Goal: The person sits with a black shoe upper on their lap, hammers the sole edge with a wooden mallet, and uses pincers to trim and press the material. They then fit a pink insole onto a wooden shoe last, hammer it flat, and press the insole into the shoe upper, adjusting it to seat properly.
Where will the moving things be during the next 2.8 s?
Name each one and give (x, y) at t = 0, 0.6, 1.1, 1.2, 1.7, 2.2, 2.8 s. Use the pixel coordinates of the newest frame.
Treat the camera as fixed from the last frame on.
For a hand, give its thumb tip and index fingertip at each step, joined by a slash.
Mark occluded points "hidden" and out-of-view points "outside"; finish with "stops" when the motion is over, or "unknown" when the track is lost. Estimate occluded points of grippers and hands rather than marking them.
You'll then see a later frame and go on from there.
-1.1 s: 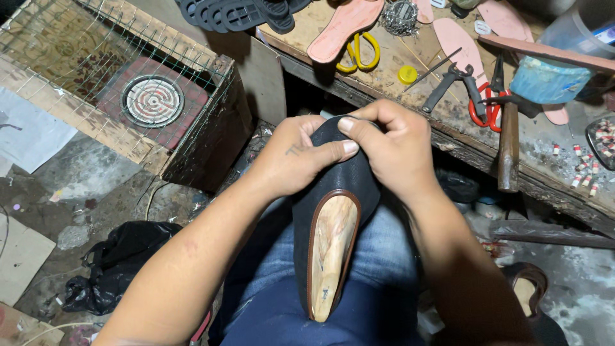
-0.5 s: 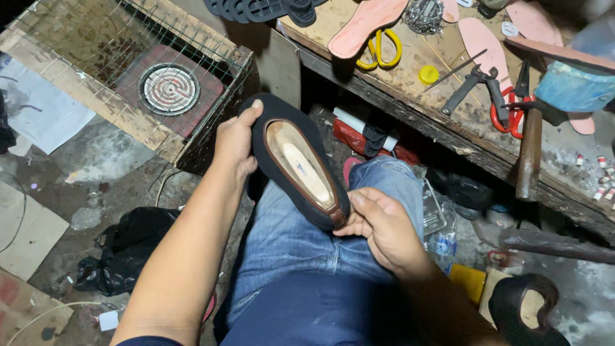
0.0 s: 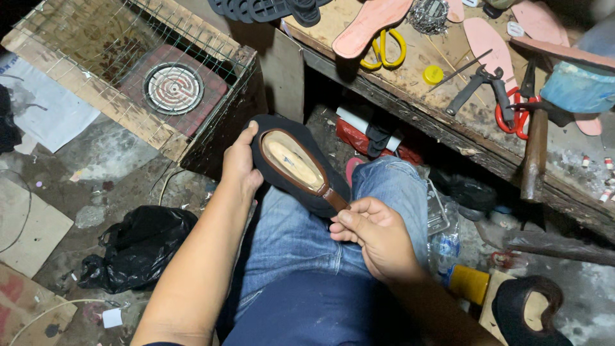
black shoe upper on wooden last: (298, 165) (296, 171) (289, 154) (307, 158) (361, 181) (381, 194) (370, 192)
left hand: (254, 120)/(267, 123) (247, 125)/(263, 124) (285, 139)/(268, 130) (312, 155)/(295, 138) (374, 210)/(357, 167) (393, 187)/(385, 168) (385, 176)/(382, 155)
right hand: (348, 215)/(347, 213) (349, 220)/(350, 219) (337, 203)/(336, 166) (344, 195)/(346, 149) (392, 176)/(421, 144) (401, 174)/(409, 140) (399, 138)/(397, 142)

